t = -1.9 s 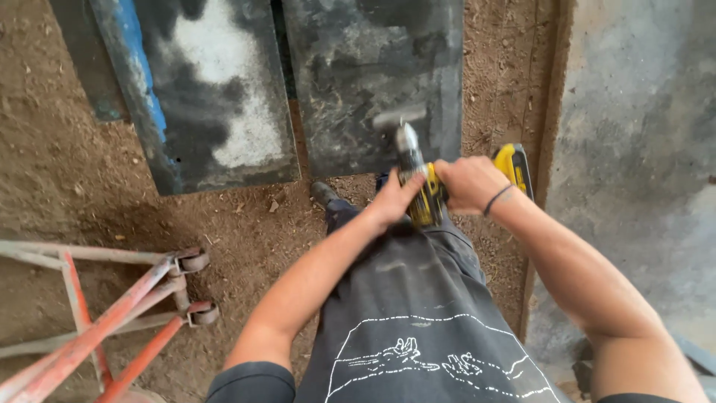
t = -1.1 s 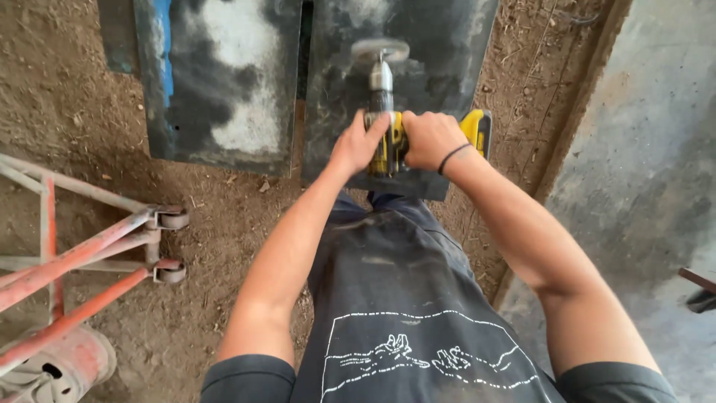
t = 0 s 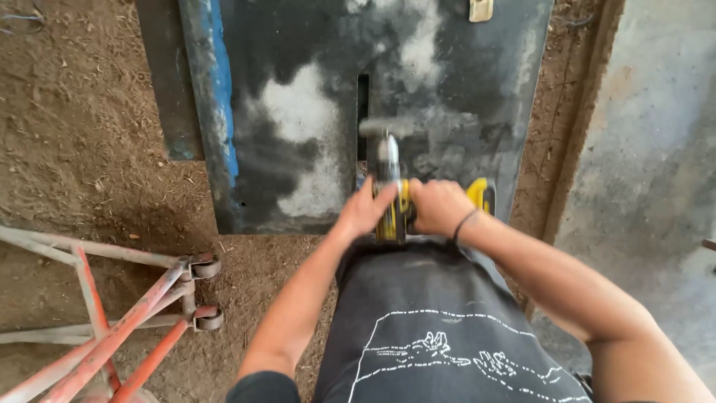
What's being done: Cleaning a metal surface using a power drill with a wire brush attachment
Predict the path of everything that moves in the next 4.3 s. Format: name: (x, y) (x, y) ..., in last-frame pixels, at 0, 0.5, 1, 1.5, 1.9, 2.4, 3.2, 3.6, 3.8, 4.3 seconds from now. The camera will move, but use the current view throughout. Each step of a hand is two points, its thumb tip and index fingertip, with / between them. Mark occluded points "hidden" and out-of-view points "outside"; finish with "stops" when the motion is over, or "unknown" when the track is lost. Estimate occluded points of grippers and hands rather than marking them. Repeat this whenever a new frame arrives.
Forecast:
yellow and black cordless drill with wire brush: (398, 201) (405, 197) (394, 154) (391, 153) (396, 190) (396, 184) (397, 207) (418, 200) (423, 256) (431, 160)
left hand: (394, 183)/(370, 179) (402, 179)/(379, 174) (394, 136)/(368, 135) (394, 133)/(365, 133) (394, 171)/(369, 169) (388, 169)/(371, 168) (394, 196)/(365, 185) (438, 192)/(420, 181) (438, 244)/(408, 238) (446, 145)/(403, 142)
right hand: (418, 215)/(421, 198) (425, 214)/(430, 193) (416, 173)/(418, 152) (411, 169)/(412, 149) (417, 204)/(416, 184) (417, 200)/(415, 176) (414, 215)/(417, 199) (433, 214)/(427, 195) (445, 264)/(439, 246) (449, 180)/(446, 156)

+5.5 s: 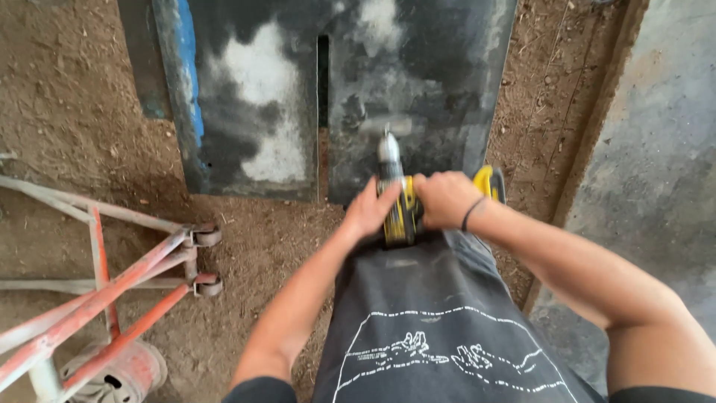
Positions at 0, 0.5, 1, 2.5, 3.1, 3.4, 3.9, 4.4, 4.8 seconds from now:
yellow and black cordless drill with wire brush: (403, 199) (410, 179) (424, 132) (472, 137) (490, 134) (487, 195) (490, 164) (498, 94) (531, 56)
left hand: (402, 182)/(379, 180) (410, 160)/(381, 157) (432, 107)/(398, 108) (485, 115)/(446, 110) (509, 114)/(463, 107) (500, 179)/(458, 171) (500, 142)/(459, 139) (512, 67)/(466, 74) (547, 18)/(492, 51)
right hand: (427, 211)/(427, 193) (428, 198)/(429, 176) (438, 156)/(447, 131) (479, 165)/(490, 140) (496, 159)/(508, 133) (502, 217)/(506, 194) (502, 185)/(510, 162) (509, 117)/(516, 94) (543, 76)/(546, 50)

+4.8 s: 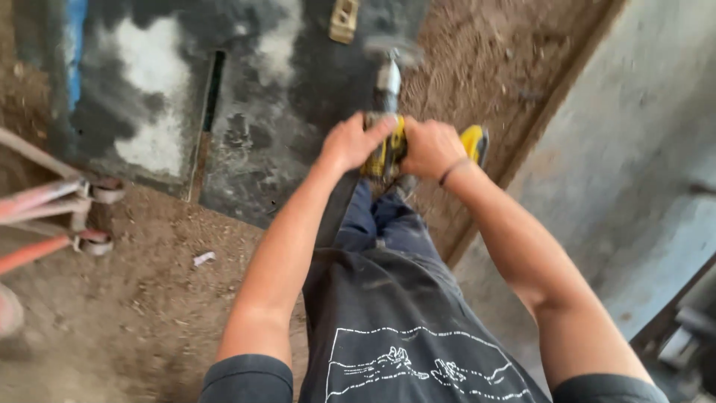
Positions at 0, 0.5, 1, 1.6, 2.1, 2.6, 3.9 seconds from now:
yellow and black cordless drill with wire brush: (392, 139) (400, 133) (438, 63) (491, 27) (493, 24) outside outside
left hand: (393, 117)/(366, 122) (402, 108)/(380, 114) (434, 24)/(409, 54) outside/(460, 39) outside/(463, 26) outside/(476, 9) outside
right hand: (401, 158)/(411, 137) (413, 155)/(424, 134) (447, 91)/(462, 64) (525, 17)/(509, 4) (527, 22)/(509, 1) outside outside

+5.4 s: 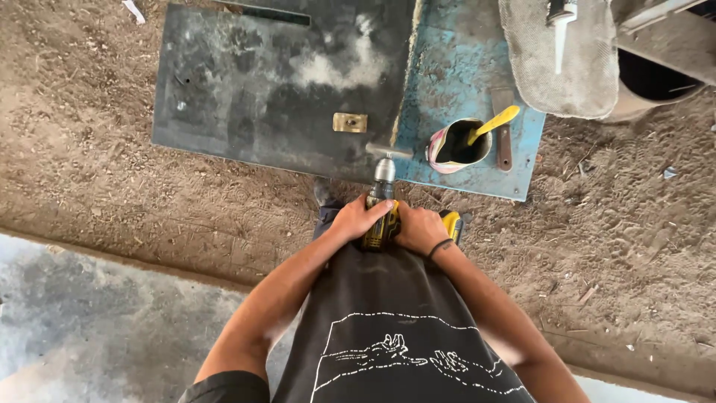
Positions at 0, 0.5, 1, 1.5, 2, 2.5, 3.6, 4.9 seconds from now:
yellow and black cordless drill with wire brush: (388, 218) (389, 209) (390, 202) (389, 194) (390, 184) (391, 189) (389, 198) (377, 142)
left hand: (394, 201)/(373, 199) (394, 191)/(373, 190) (396, 184)/(373, 186) (396, 174)/(374, 179) (398, 167)/(373, 174) (398, 171)/(375, 178) (395, 179)/(373, 189) (391, 109)/(366, 126)
right hand: (397, 232)/(402, 215) (396, 224)/(404, 205) (394, 220)/(403, 201) (396, 210)/(402, 193) (397, 203)/(401, 182) (399, 207)/(404, 187) (406, 211)/(406, 195) (380, 163)/(393, 150)

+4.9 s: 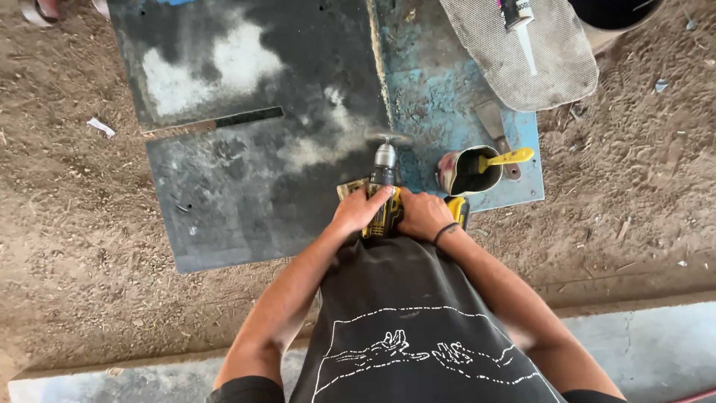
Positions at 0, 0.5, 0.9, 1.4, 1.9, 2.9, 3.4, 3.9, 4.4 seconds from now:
yellow and black cordless drill with wire brush: (389, 204) (391, 206) (394, 216) (396, 227) (396, 225) (389, 197) (387, 186) (386, 174) (391, 180)
left hand: (396, 181)/(373, 191) (398, 186)/(372, 192) (402, 198)/(375, 202) (402, 212)/(376, 214) (401, 209)/(377, 213) (398, 178)/(372, 186) (397, 164)/(371, 177) (398, 153)/(371, 166) (397, 157)/(373, 168)
right hand: (398, 220)/(404, 200) (401, 222)/(405, 200) (404, 231)/(406, 209) (409, 242)/(410, 221) (407, 240)/(409, 220) (402, 209)/(401, 193) (401, 199)/(399, 182) (398, 191)/(399, 174) (403, 194)/(405, 179)

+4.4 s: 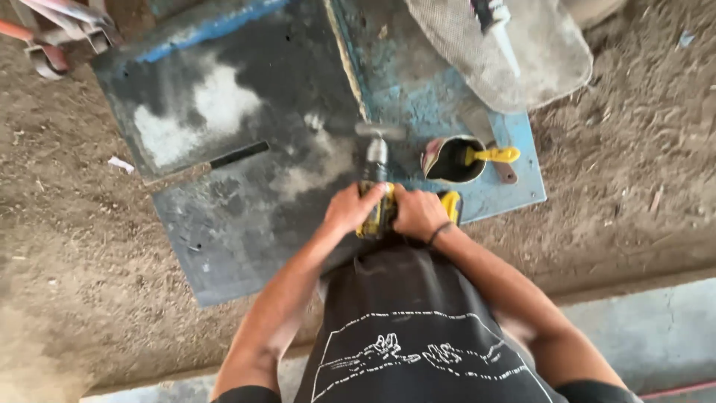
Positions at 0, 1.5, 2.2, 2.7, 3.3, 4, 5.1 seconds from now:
yellow and black cordless drill with wire brush: (384, 204) (364, 176) (357, 172) (356, 167) (363, 173) (366, 179) (372, 179)
left hand: (385, 184)/(366, 192) (371, 154)/(352, 162) (357, 155)/(343, 164) (361, 146)/(347, 159) (364, 149)/(345, 160) (369, 160)/(353, 169) (376, 160)/(358, 169)
right hand: (397, 216)/(399, 199) (378, 191)/(382, 174) (376, 184)/(374, 167) (369, 179)/(375, 164) (380, 183)/(382, 167) (387, 191)/(383, 174) (392, 192)/(387, 173)

